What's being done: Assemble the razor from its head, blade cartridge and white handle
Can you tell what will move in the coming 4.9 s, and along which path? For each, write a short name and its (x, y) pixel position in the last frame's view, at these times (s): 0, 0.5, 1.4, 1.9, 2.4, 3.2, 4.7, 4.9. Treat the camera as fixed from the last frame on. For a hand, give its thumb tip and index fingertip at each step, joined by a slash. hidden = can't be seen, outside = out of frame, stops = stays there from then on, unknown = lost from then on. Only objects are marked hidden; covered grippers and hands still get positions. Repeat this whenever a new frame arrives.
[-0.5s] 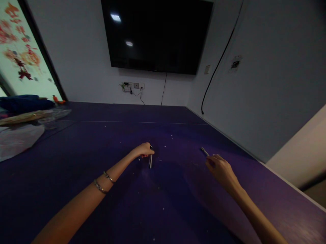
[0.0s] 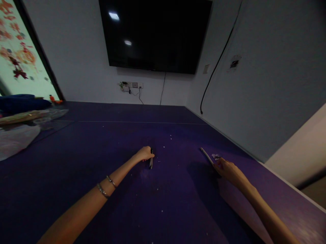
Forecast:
long white handle: (210, 160) (208, 158) (177, 159) (161, 159) (160, 160) stops
clear pack of blade cartridges: (216, 157) (216, 157) (216, 157) (216, 157) (216, 157) (218, 158) (168, 154) (167, 155)
left hand: (153, 156)/(150, 159) (154, 161)/(150, 164) (155, 161)/(151, 164) (154, 161)/(152, 164) (155, 161)/(151, 164) (140, 148)/(140, 148) (142, 152)/(142, 151) (142, 152)/(142, 151)

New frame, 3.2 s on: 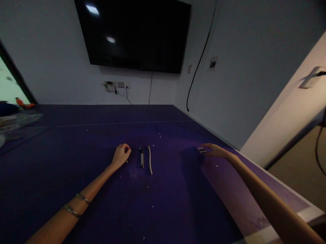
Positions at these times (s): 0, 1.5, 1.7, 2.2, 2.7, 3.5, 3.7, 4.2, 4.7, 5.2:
clear pack of blade cartridges: (203, 150) (157, 153) stops
left hand: (129, 149)/(130, 149) (132, 153)/(131, 152) (131, 153)/(131, 152) (132, 153)/(131, 152) (131, 153)/(131, 152) (130, 153)/(130, 151) (123, 151)/(122, 147) (114, 151)/(111, 147) (114, 151)/(112, 148) (143, 153)/(140, 155)
right hand: (207, 154)/(201, 147) (158, 157)/(153, 147) (158, 157)/(153, 147) (151, 159)/(154, 163) (149, 162)/(152, 165) (172, 148)/(170, 146) (179, 150)/(177, 146) stops

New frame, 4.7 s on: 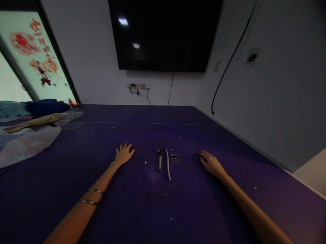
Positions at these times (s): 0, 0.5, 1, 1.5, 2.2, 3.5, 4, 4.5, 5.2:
black and silver razor handle: (160, 161) (161, 161) (159, 160) (146, 152) hidden (162, 154) (163, 155) (156, 149) (149, 147)
small dark razor head: (159, 151) (160, 151) (160, 150) (151, 145) hidden (165, 146) (165, 147) (164, 147) (156, 149)
left hand: (134, 149)/(132, 145) (161, 155)/(158, 157) (161, 154)/(160, 157) (149, 145)/(152, 149) unknown
right hand: (201, 158)/(198, 153) (200, 157)/(198, 153) (200, 157)/(198, 153) (201, 158)/(198, 153) (201, 158)/(198, 153) (169, 145)/(166, 144) (168, 147)/(166, 147) (162, 148)/(160, 147) (164, 150)/(165, 149)

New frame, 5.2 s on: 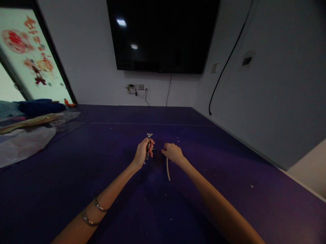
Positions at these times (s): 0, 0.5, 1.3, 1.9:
black and silver razor handle: (148, 147) (153, 145) (168, 151) (169, 159)
long white handle: (167, 166) (168, 164) (191, 146) (190, 151)
left hand: (149, 138)/(154, 144) (158, 145)/(160, 145) (175, 154)/(171, 153) (175, 162)/(172, 162)
right hand: (163, 150)/(164, 150) (166, 164)/(168, 166) (196, 149)/(191, 146) (193, 154)/(189, 153)

